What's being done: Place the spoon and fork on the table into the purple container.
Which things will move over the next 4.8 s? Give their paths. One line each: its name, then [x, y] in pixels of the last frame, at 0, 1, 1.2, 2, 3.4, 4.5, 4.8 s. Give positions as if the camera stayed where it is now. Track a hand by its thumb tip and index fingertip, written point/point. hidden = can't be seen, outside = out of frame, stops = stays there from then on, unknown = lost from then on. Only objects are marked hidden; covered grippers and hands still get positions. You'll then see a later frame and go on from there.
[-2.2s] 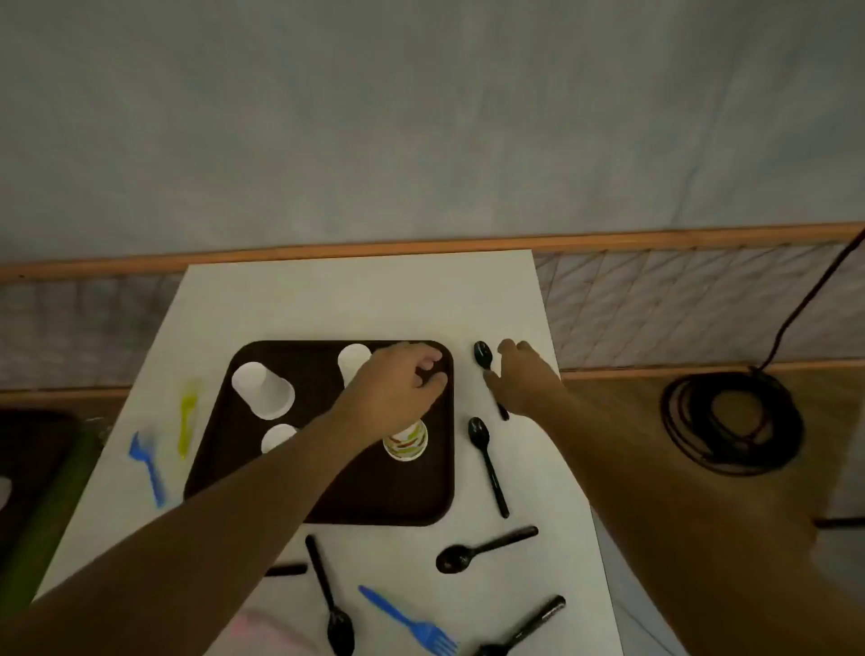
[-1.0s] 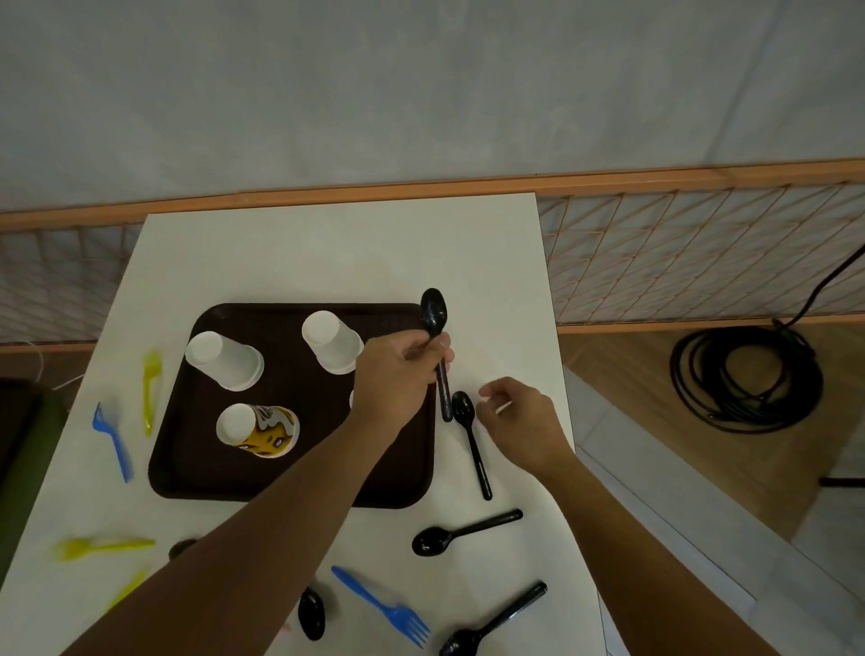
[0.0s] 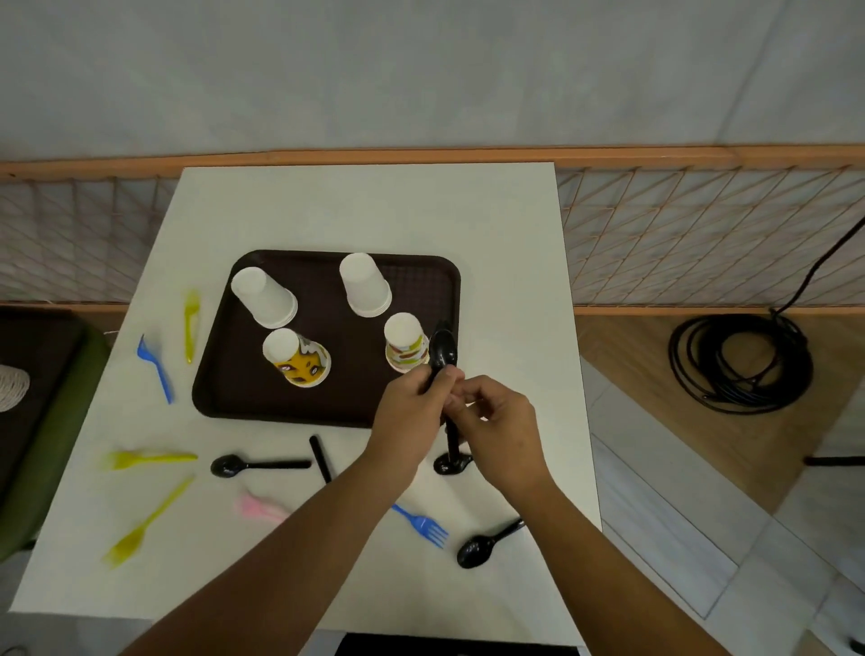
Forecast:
black plastic spoon: [443, 363] [361, 476] [399, 475] [348, 516] [246, 581] hidden hidden
black plastic spoon: [447, 392] [353, 504] [395, 496] [329, 554] [225, 594] hidden hidden
black plastic spoon: [457, 463] [470, 459] [469, 452] [465, 466] [280, 576] hidden hidden
black plastic spoon: [491, 542] [480, 457] [479, 443] [472, 487] [267, 581] hidden hidden
blue plastic fork: [420, 523] [420, 523] [420, 523] [358, 526] [237, 606] outside outside
left hand: [451, 366]/[464, 377] [372, 506]/[378, 530] [391, 515]/[385, 488] [343, 552]/[336, 564] [236, 586]/[237, 604] [69, 635]/[86, 618] [100, 561]/[99, 550]
right hand: [448, 396]/[443, 394] [492, 465]/[490, 452] [490, 456]/[488, 436] [475, 505]/[464, 504] [265, 594]/[274, 593] [167, 585]/[165, 586] [296, 504]/[328, 482]

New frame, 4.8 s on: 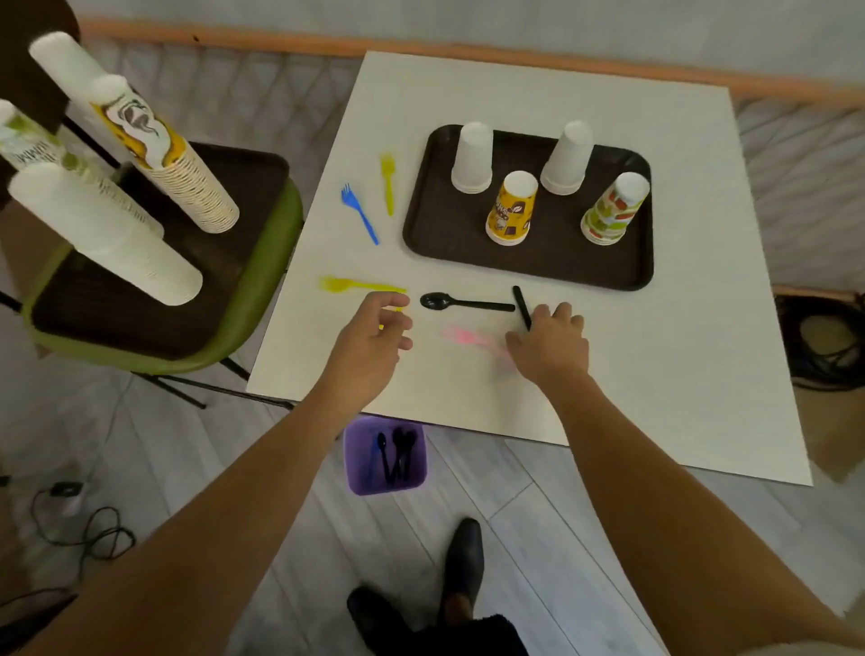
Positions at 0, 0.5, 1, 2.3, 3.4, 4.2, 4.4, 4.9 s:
black plastic spoon: [523, 311] [477, 308] [378, 288] [312, 293] [279, 287] [301, 353] [308, 407] [345, 476]
black plastic spoon: [465, 303] [465, 303] [455, 302] [310, 291] [277, 285] [298, 353] [306, 407] [348, 476]
pink plastic fork: [477, 339] [477, 339] [477, 339] [442, 311] [350, 287] [357, 337] [360, 407] [391, 478]
yellow plastic fork: [384, 326] [384, 326] [384, 326] [384, 326] [347, 275] [354, 337] [365, 393] [399, 467]
yellow plastic fork: [362, 285] [362, 285] [362, 285] [362, 285] [346, 276] [353, 336] [365, 392] [399, 467]
left hand: [396, 321]/[410, 304] [474, 304]/[468, 255] [361, 304]/[376, 308] [309, 291]/[324, 297] [275, 295]/[292, 295] [298, 365]/[306, 370] [294, 431]/[315, 430] [339, 490]/[350, 495]
right hand: [517, 331]/[541, 321] [507, 311]/[508, 306] [491, 311]/[480, 293] [470, 322]/[467, 322] [373, 290]/[372, 274] [373, 342]/[352, 369] [373, 413]/[373, 439] [412, 497]/[405, 503]

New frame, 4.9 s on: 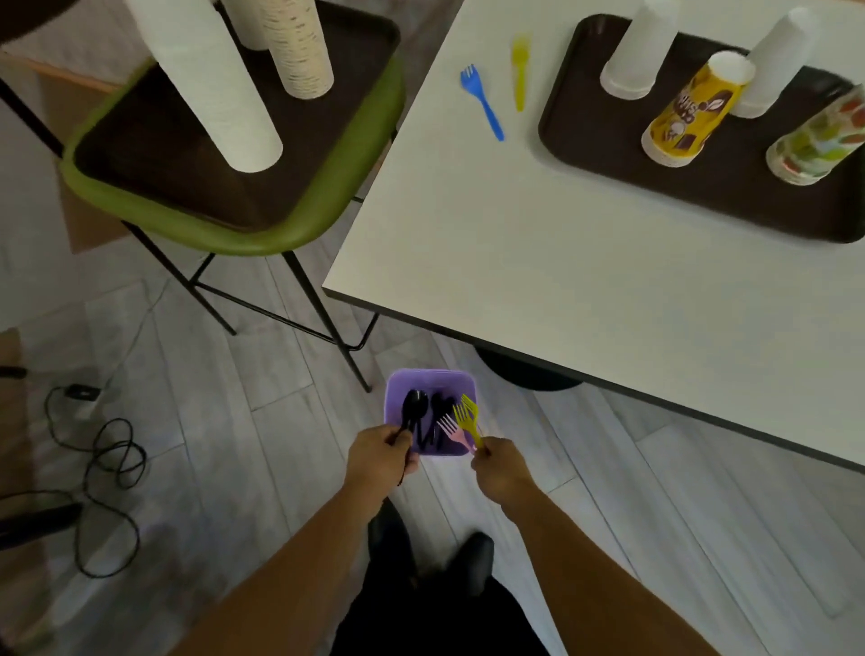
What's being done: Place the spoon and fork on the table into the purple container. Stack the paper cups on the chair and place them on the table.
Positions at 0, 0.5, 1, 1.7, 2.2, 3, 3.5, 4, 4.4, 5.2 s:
blue plastic fork: [481, 101] [481, 101] [481, 101] [481, 101] [465, 75] [437, 134] [398, 309] [413, 407] [415, 395] hidden
yellow plastic fork: [520, 72] [520, 72] [520, 72] [520, 72] [523, 38] [513, 124] [457, 328] [446, 397] [430, 414] hidden
left hand: [403, 434]/[417, 443] [409, 387]/[402, 392] [392, 273]/[407, 299] [488, 69]/[488, 43] [491, 101]/[483, 102] [445, 134]/[443, 132] [409, 332]/[401, 326] [421, 403]/[410, 398] [416, 391]/[393, 391] [201, 69]/[130, 32]
right hand: [482, 461]/[473, 465] [467, 404]/[484, 393] [432, 360]/[423, 379] [552, 58]/[539, 44] [527, 65]/[518, 56] [499, 146]/[512, 139] [446, 345]/[454, 349] [456, 415]/[459, 425] [458, 405]/[460, 392] [299, 163]/[300, 149]

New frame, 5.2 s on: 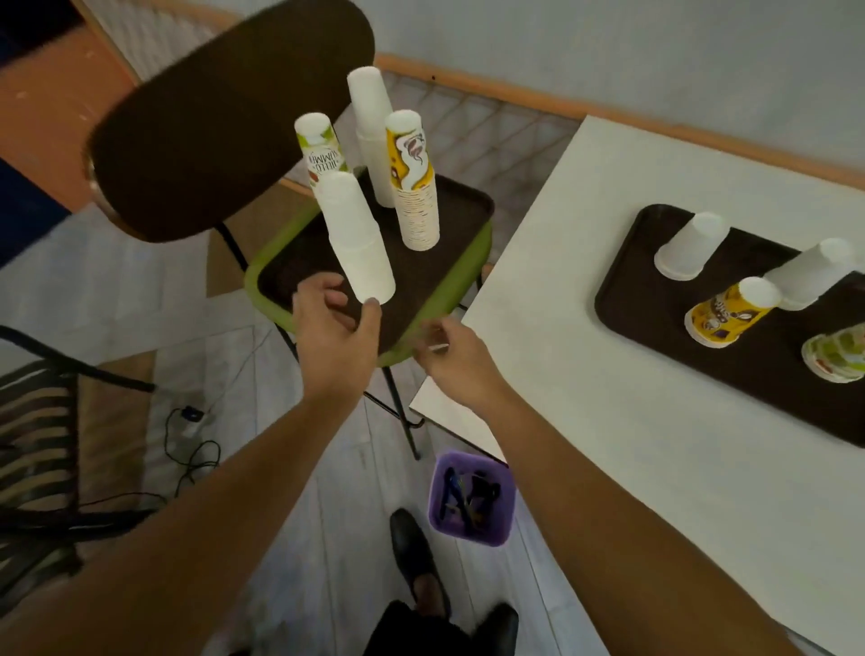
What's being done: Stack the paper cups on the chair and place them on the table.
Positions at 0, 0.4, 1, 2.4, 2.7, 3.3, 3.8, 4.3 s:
stack of large white paper cups: [355, 238] [355, 238] [361, 243] outside outside outside stops
left hand: [373, 300]/[339, 278] [350, 201]/[317, 146] [362, 206]/[337, 180] outside outside outside outside [463, 109]/[468, 78]
right hand: [416, 344]/[417, 327] [371, 298]/[403, 253] [355, 299]/[383, 263] outside outside outside outside [477, 203]/[500, 176]

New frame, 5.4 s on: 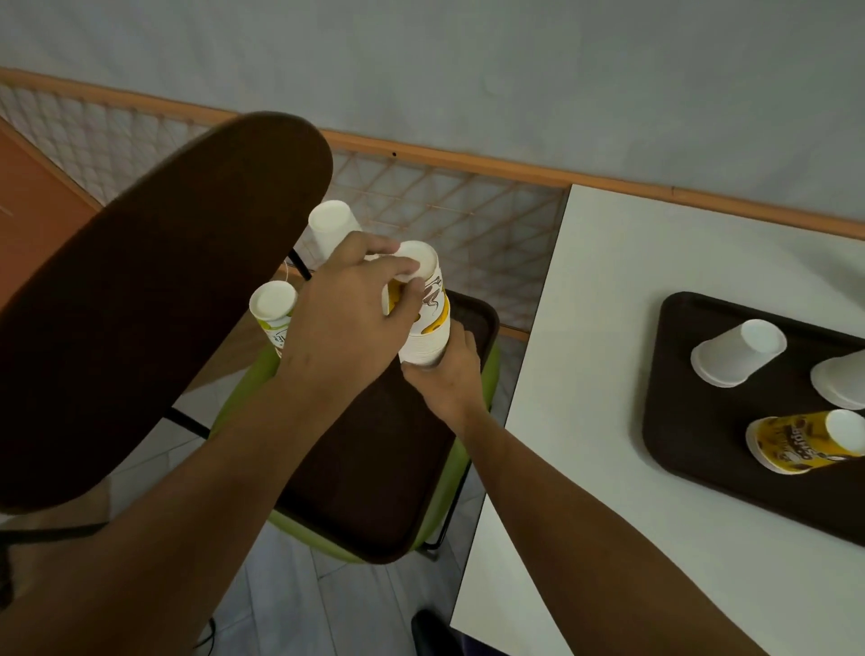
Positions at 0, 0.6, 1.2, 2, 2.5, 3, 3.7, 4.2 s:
stack of yellow patterned paper cups: [420, 304] [745, 130] outside outside outside stops
stack of green patterned paper cups: [276, 315] [276, 315] [276, 315] [276, 315] [276, 315] [276, 315] [316, 346] [319, 340]
left hand: [415, 277]/[409, 261] outside/[853, 3] outside outside outside [670, 214]/[673, 154] [279, 313]/[280, 288] [278, 332]/[278, 307]
right hand: [400, 365]/[435, 320] [634, 245]/[691, 201] [853, 258]/outside [823, 285]/[854, 270] outside [708, 266]/[719, 229] [331, 404]/[362, 334] [314, 396]/[337, 355]

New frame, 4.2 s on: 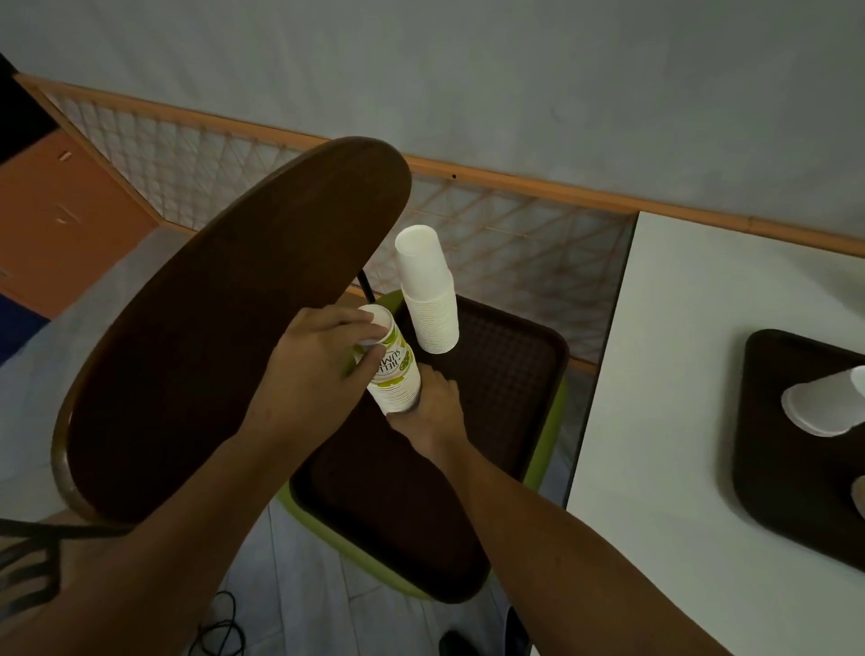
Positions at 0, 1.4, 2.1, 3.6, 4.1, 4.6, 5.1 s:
stack of green patterned paper cups: [389, 361] outside outside [831, 281] stops
stack of white paper cups: [428, 289] hidden hidden [426, 292] [423, 286] [479, 251] [704, 197]
left hand: [369, 357]/[370, 331] outside outside [427, 247]/[413, 193] [426, 264]/[419, 231] [517, 202]/[505, 165] outside/[862, 69]
right hand: [382, 418]/[404, 377] outside [833, 314]/[863, 287] [427, 356]/[460, 300] [420, 342]/[447, 308] [465, 326]/[499, 283] [686, 282]/[719, 234]

